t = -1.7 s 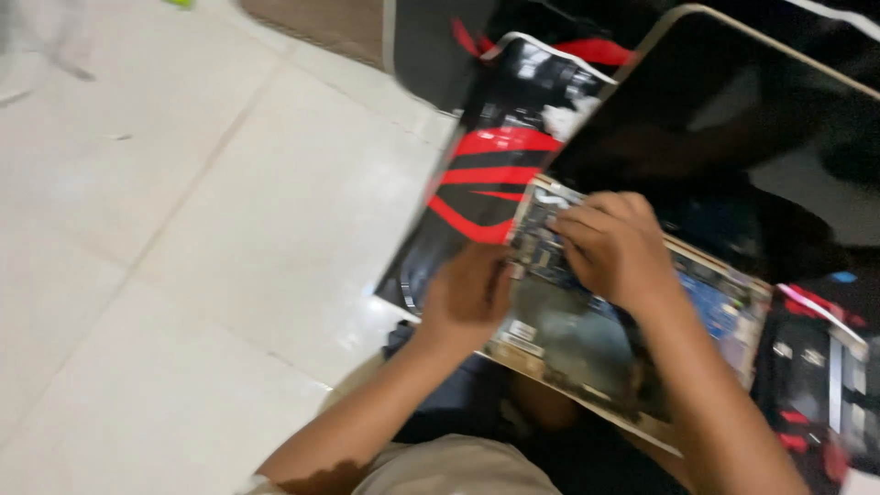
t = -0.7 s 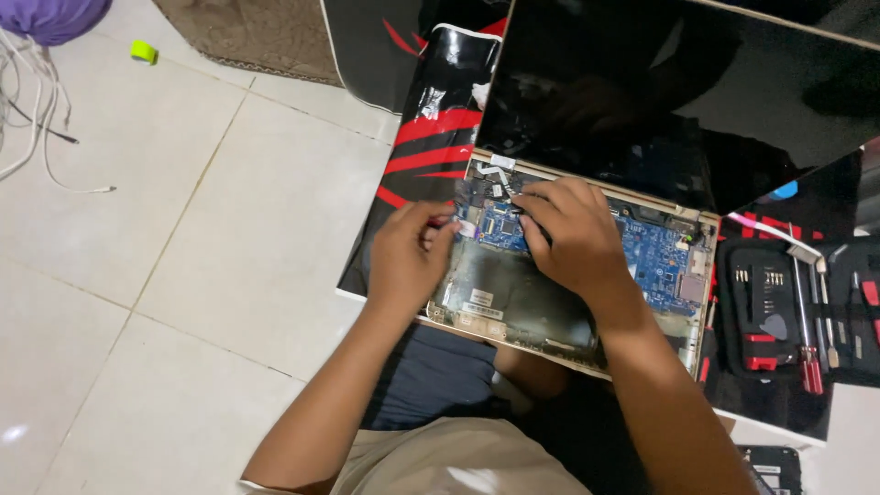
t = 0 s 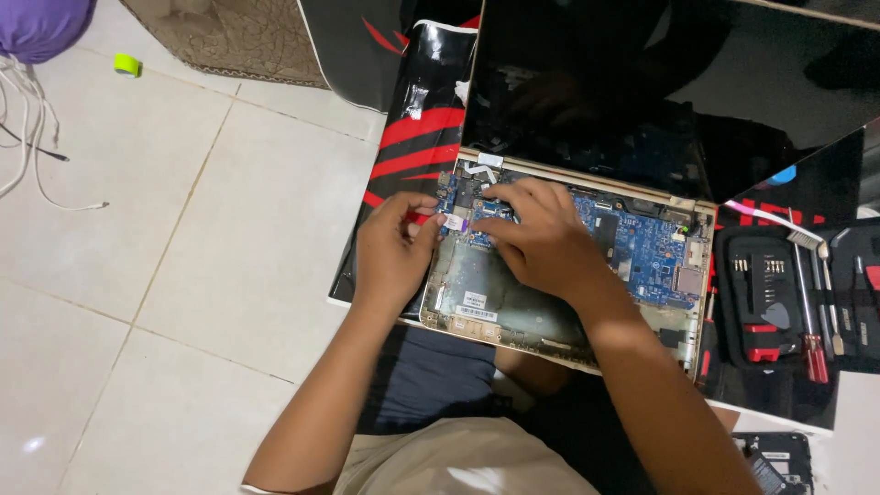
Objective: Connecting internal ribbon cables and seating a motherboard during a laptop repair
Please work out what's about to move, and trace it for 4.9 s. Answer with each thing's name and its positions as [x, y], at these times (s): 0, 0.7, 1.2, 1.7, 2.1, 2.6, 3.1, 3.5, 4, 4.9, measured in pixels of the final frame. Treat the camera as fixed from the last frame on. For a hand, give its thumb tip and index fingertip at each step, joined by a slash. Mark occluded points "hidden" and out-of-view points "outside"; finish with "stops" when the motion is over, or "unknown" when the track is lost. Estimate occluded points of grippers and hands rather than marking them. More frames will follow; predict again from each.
left hand: [438, 220]/[433, 207] [441, 222]/[433, 209] [432, 223]/[426, 211] [434, 226]/[428, 216] [439, 223]/[433, 213] [443, 223]/[435, 213] [444, 226]/[440, 216] [425, 219]/[446, 218] [462, 239]/[452, 196] [456, 238]/[453, 200]
right hand: [493, 231]/[479, 226] [487, 231]/[477, 226] [484, 250]/[492, 237] [495, 244]/[496, 239] [497, 243]/[502, 232] [504, 247]/[505, 233] [507, 259]/[509, 244] [514, 252]/[515, 237] [522, 257]/[511, 235] [523, 264]/[497, 237]

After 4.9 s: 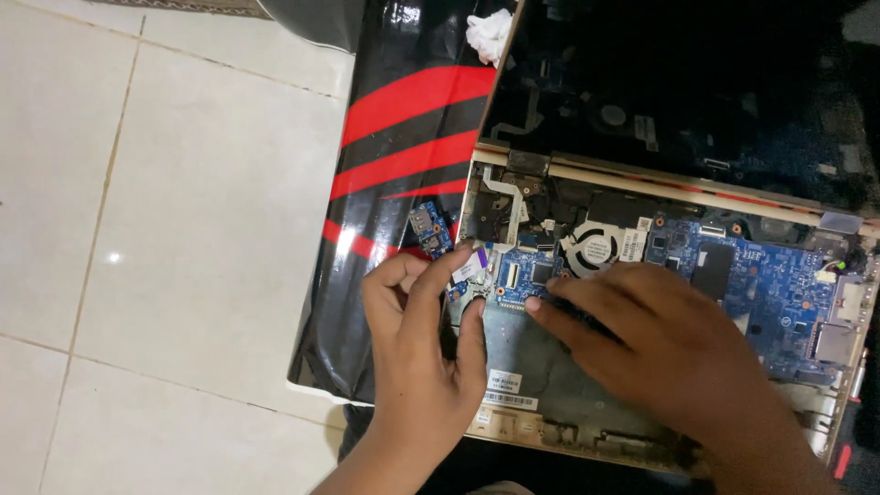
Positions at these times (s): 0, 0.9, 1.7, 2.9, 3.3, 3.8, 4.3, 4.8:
small blue USB daughterboard with short ribbon: [435, 235] [436, 239] [434, 243] [450, 262] [456, 250] [474, 238] stops
left hand: [473, 312]/[465, 252] [477, 317]/[466, 255] [484, 319]/[467, 257] [469, 332]/[468, 292] [459, 319]/[463, 278] [473, 298]/[488, 263] stops
right hand: [578, 335]/[538, 301] [582, 327]/[566, 308] [566, 328]/[548, 303] [507, 266]/[468, 236] [525, 260]/[497, 249] [537, 260]/[517, 262] [538, 266]/[517, 267] [540, 262]/[519, 269]

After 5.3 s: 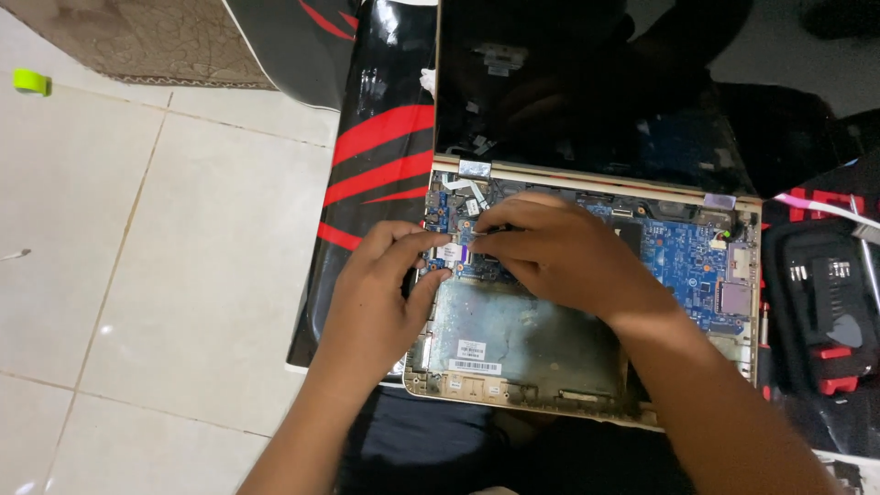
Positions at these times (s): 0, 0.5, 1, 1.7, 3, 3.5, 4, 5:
small blue USB daughterboard with short ribbon: [437, 220] [442, 218] [446, 218] [449, 217] [441, 225] [440, 223] [444, 241] [429, 213]
left hand: [440, 274]/[447, 242] [446, 275]/[453, 243] [448, 276]/[456, 241] [446, 269]/[458, 249] [432, 269]/[434, 249] [425, 273]/[432, 253] [445, 278]/[441, 258] [418, 259]/[455, 227]
right hand: [494, 247]/[480, 251] [494, 249]/[483, 254] [496, 252]/[491, 259] [495, 252]/[489, 255] [469, 255]/[447, 222] [465, 233]/[435, 217] [498, 244]/[476, 219] [503, 232]/[497, 208]

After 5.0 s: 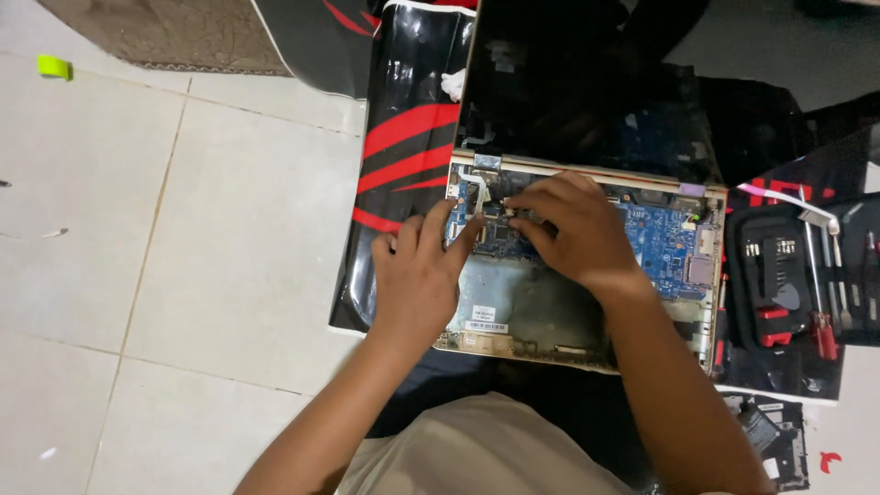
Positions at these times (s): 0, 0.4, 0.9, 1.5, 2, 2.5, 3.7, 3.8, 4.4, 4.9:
left hand: [449, 243]/[480, 217] [453, 244]/[477, 223] [490, 221]/[493, 214] stops
right hand: [517, 220]/[512, 201] [514, 215]/[507, 204] [517, 216]/[508, 204] [526, 221]/[518, 209] [520, 226]/[517, 220] [516, 227]/[514, 213] [513, 224]/[512, 218] [515, 221]/[509, 217] [514, 223]/[514, 219] [517, 229]/[517, 222]

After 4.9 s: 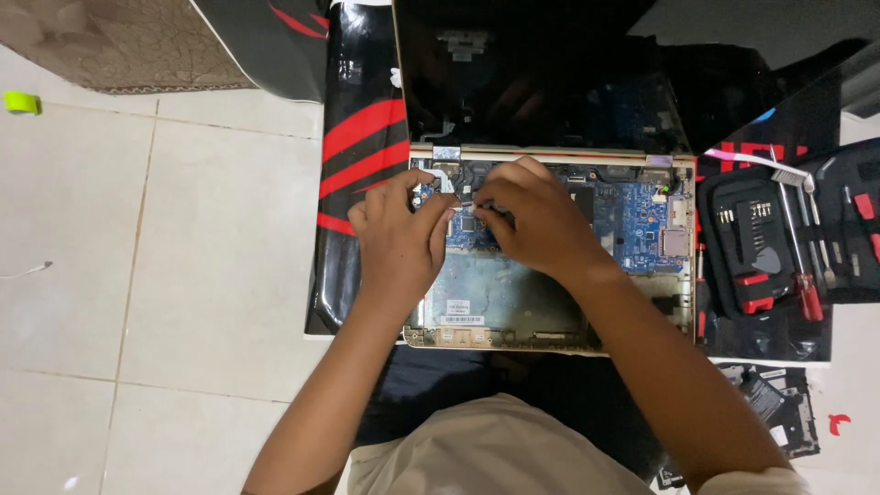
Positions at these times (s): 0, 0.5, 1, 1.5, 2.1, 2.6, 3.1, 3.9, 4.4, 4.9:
right hand: [482, 212]/[481, 205] [481, 210]/[484, 203] [476, 205]/[479, 204] [483, 191]/[463, 173] [469, 188]/[463, 185] [470, 197]/[465, 198] [457, 189]/[454, 188] [455, 199]/[453, 188] stops

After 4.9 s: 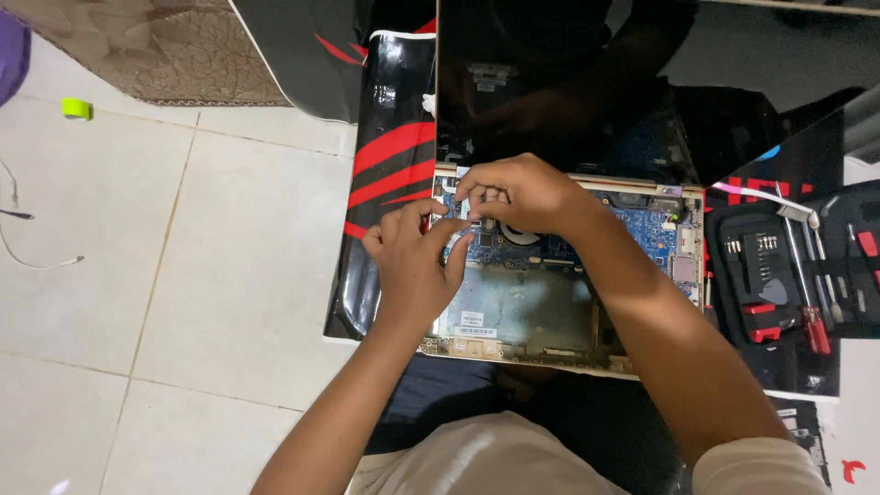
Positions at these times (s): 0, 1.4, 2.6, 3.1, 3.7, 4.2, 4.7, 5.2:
right hand: [473, 217]/[466, 207] [480, 212]/[456, 200] [481, 207]/[446, 198] [492, 201]/[490, 211] [501, 216]/[485, 212] [489, 204]/[483, 201] [493, 206]/[483, 197] [493, 204]/[493, 196]

